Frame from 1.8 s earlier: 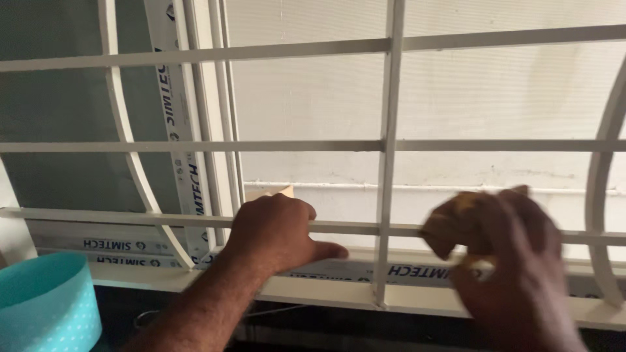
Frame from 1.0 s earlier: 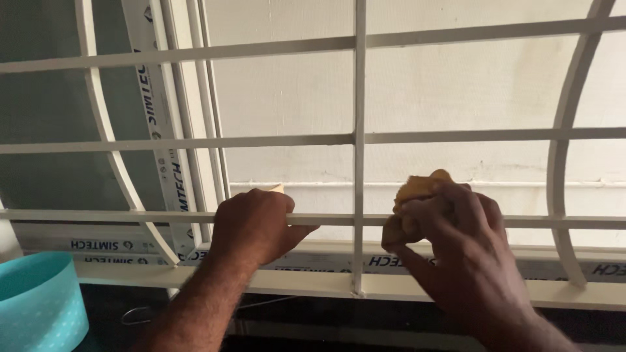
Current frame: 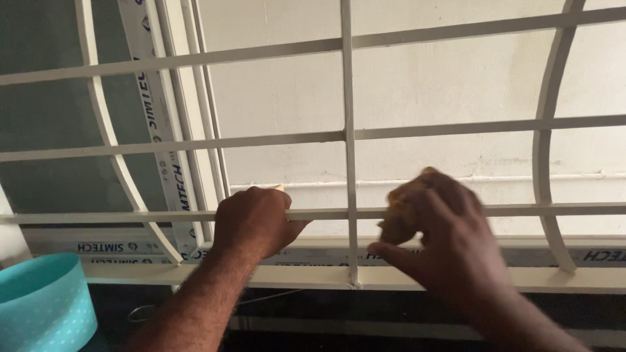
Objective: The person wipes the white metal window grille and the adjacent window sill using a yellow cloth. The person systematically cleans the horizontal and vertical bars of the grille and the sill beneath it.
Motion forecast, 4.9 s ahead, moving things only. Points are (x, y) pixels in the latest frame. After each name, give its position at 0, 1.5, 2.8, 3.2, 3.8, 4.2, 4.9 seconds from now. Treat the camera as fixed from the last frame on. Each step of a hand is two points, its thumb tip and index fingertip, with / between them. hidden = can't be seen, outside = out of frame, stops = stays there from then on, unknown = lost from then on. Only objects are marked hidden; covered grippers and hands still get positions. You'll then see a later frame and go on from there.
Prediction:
yellow cloth: (409, 205) (380, 42) (386, 190) (409, 214) (414, 37) (402, 170) (461, 32)
left hand: (304, 228)/(276, 228) (305, 232)/(279, 224) (299, 232)/(277, 230) (304, 222)/(281, 221) (306, 226)/(282, 210) (296, 227)/(278, 228) (302, 203)/(278, 193)
right hand: (377, 245)/(398, 208) (386, 39)/(371, 28) (411, 206)/(374, 192) (430, 257)/(397, 238) (456, 26)/(447, 29) (427, 210)/(412, 199) (498, 72)/(467, 81)

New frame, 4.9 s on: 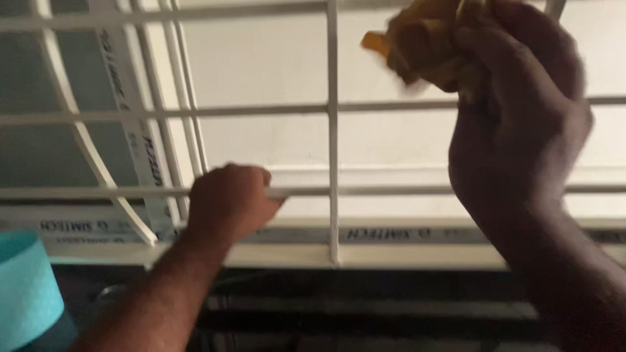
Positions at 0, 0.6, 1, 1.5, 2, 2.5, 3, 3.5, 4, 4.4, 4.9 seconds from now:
yellow cloth: (435, 44) (381, 217) (369, 256) (399, 211) (411, 218) (413, 211) (445, 239) (384, 233) (385, 227) (440, 236) (403, 243)
left hand: (285, 203)/(262, 194) (283, 222)/(261, 216) (286, 220)/(265, 204) (279, 220)/(260, 227) (280, 225)/(259, 223) (282, 223)/(263, 217) (279, 228)/(263, 227) (276, 229)/(262, 227) (268, 225)/(259, 227) stops
right hand: (468, 83)/(441, 90) (400, 255)/(374, 242) (396, 264)/(381, 248) (362, 242)/(363, 198) (412, 229)/(411, 232) (402, 221)/(422, 192) (410, 233)/(421, 218) (367, 233)/(354, 219) (348, 222)/(363, 223) (400, 221)/(437, 239) (353, 220)/(392, 244)

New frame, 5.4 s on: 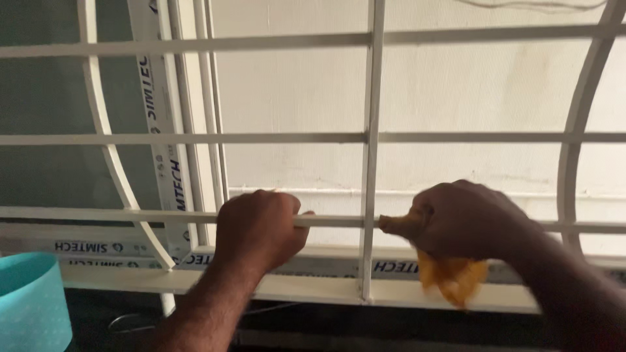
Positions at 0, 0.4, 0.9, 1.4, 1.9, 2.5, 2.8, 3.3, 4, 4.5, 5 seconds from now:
yellow cloth: (445, 249) (458, 257) (474, 266) (494, 258) (492, 252) (481, 217) (502, 272) (485, 264) (465, 214) (465, 221) (435, 246)
left hand: (304, 221)/(286, 232) (309, 217)/(289, 227) (300, 226)/(281, 232) (308, 219)/(285, 229) (292, 221)/(287, 226) (297, 222)/(289, 216) (302, 221)/(284, 230) (304, 220)/(290, 224) (296, 226)/(292, 213) (300, 225)/(293, 213) (299, 221)/(288, 227)
right hand: (402, 219)/(435, 242) (389, 225)/(437, 253) (418, 233)/(453, 257) (426, 217)/(472, 248) (434, 219)/(471, 240) (442, 205)/(467, 223) (435, 235)/(475, 261) (424, 246)/(453, 260) (398, 212)/(402, 214) (382, 204)/(392, 201) (392, 228)/(383, 238)

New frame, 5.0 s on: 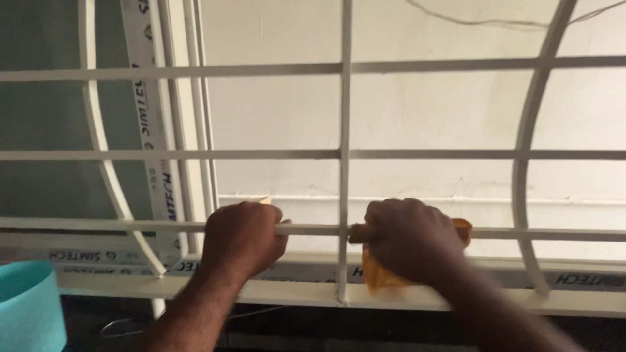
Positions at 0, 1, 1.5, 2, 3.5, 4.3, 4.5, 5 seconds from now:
yellow cloth: (401, 249) (428, 230) (417, 225) (350, 292) (317, 219) (297, 219) stops
left hand: (283, 227)/(274, 232) (283, 226)/(269, 236) (278, 235)/(268, 224) (359, 323)/(349, 244) (339, 257)/(308, 224) (320, 253)/(299, 236) (322, 230)/(293, 196) (297, 219)/(283, 199)
right hand: (365, 233)/(357, 242) (373, 236)/(373, 228) (378, 227)/(375, 224) (357, 276)/(348, 240) (381, 245)/(415, 242) (386, 237)/(414, 245) stops

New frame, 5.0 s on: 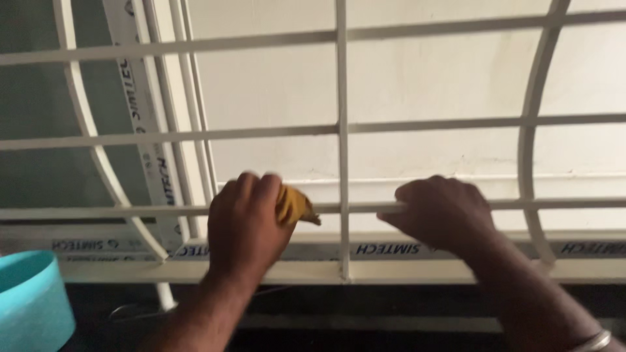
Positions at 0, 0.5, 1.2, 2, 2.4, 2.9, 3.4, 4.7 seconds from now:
yellow cloth: (291, 205) (295, 203) (286, 204) (284, 200) (281, 200) (277, 203) (283, 201) (283, 199)
left hand: (292, 204)/(277, 185) (299, 226)/(281, 204) (298, 210)/(276, 184) (292, 219)/(274, 186) (287, 222)/(268, 193) (288, 205)/(265, 184) (290, 218)/(266, 193) (282, 228)/(267, 199)

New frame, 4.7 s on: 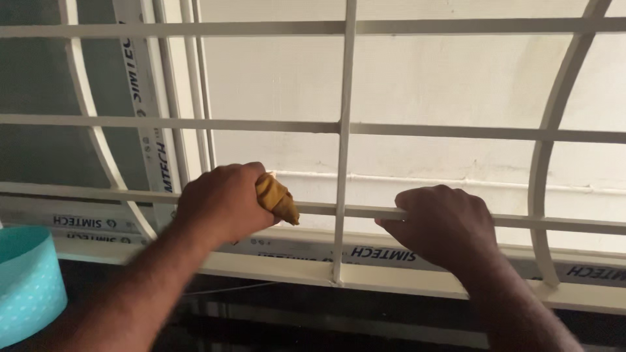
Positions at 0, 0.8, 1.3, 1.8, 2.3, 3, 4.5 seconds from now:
yellow cloth: (275, 198) (269, 200) (262, 206) (252, 229) (243, 230) (254, 234) (259, 200)
left hand: (271, 226)/(259, 196) (270, 223)/(252, 195) (286, 251)/(253, 184) (263, 236)/(270, 205) (269, 233)/(265, 215) (268, 230)/(265, 216) (300, 192)/(261, 187)

